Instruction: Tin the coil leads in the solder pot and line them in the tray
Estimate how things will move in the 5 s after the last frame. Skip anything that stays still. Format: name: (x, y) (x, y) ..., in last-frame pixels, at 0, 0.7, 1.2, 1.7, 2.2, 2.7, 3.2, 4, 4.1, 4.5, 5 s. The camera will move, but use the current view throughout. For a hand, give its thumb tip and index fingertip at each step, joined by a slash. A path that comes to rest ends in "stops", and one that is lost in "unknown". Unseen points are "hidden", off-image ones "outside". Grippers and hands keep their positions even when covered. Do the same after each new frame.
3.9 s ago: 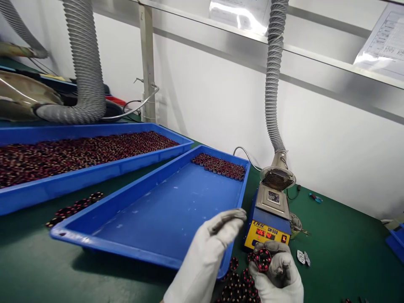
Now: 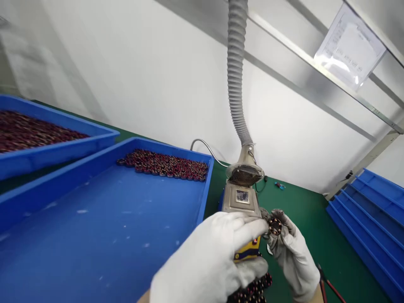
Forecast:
black ring coil with red and copper windings: (275, 226) (255, 227) (258, 226) (253, 230) (245, 226) (245, 228) (245, 229) (246, 232) (249, 229) (251, 220) (254, 231)
left hand: (260, 265)/(270, 236) (248, 231)/(259, 221) (249, 231)/(261, 226) (245, 238)/(261, 223) (246, 239)/(253, 214) (245, 234)/(252, 222) (235, 231)/(244, 231) (222, 227)/(232, 226) (223, 219)/(230, 209) (229, 220)/(238, 219) (234, 208)/(233, 199)
right hand: (285, 231)/(277, 212) (268, 224)/(257, 214) (280, 217)/(274, 218) (264, 229)/(255, 212) (248, 227)/(248, 218) (250, 229)/(242, 217) (246, 226)/(245, 218) (246, 232)/(240, 221) (247, 230)/(241, 221) (245, 226)/(254, 222) (250, 234)/(255, 243)

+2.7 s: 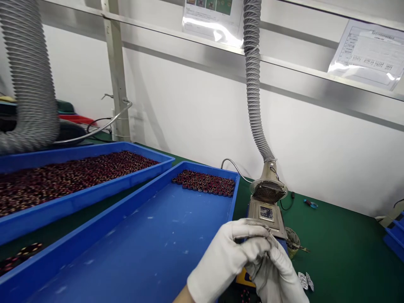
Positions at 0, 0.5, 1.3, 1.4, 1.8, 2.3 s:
black ring coil with red and copper windings: (264, 242) (264, 244) (267, 249) (270, 245) (271, 235) (273, 247)
left hand: (263, 248)/(269, 236) (253, 244)/(262, 244) (240, 237)/(248, 236) (241, 230)/(247, 220) (245, 231)/(252, 230) (250, 220)/(250, 211)
right hand: (269, 244)/(262, 231) (266, 241)/(265, 233) (267, 248)/(262, 236) (268, 246)/(263, 236) (265, 242)/(274, 238) (269, 250)/(274, 260)

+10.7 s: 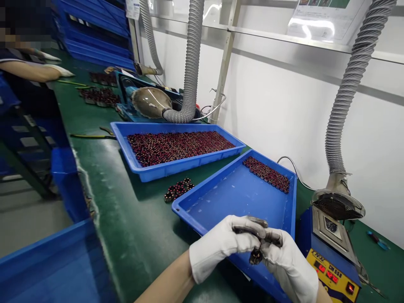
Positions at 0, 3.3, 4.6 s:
right hand: (258, 245)/(248, 240) outside outside

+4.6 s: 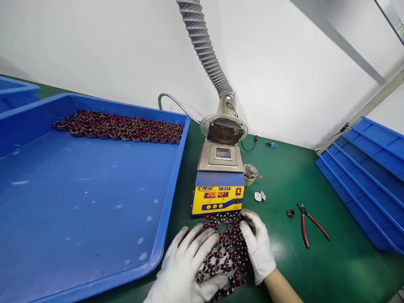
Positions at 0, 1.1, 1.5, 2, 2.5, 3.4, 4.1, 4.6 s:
black ring coil with red windings: hidden (191, 188) (165, 200) (177, 191) (189, 191) (173, 202) (176, 200) (174, 206)
bunch of small ring coils: (226, 251) (117, 289) stops
left hand: (221, 274)/(219, 237) (172, 199)/(189, 177) (153, 201)/(170, 195) (125, 204)/(168, 188) (157, 195)/(178, 195) (120, 189)/(144, 173) (156, 212)/(169, 200) unknown
right hand: (245, 222)/(243, 213) (189, 195)/(201, 186) (223, 173)/(217, 171) (161, 204)/(179, 178) (182, 196)/(193, 178) (177, 203)/(170, 192) (184, 198)/(178, 184) (182, 205)/(175, 193)

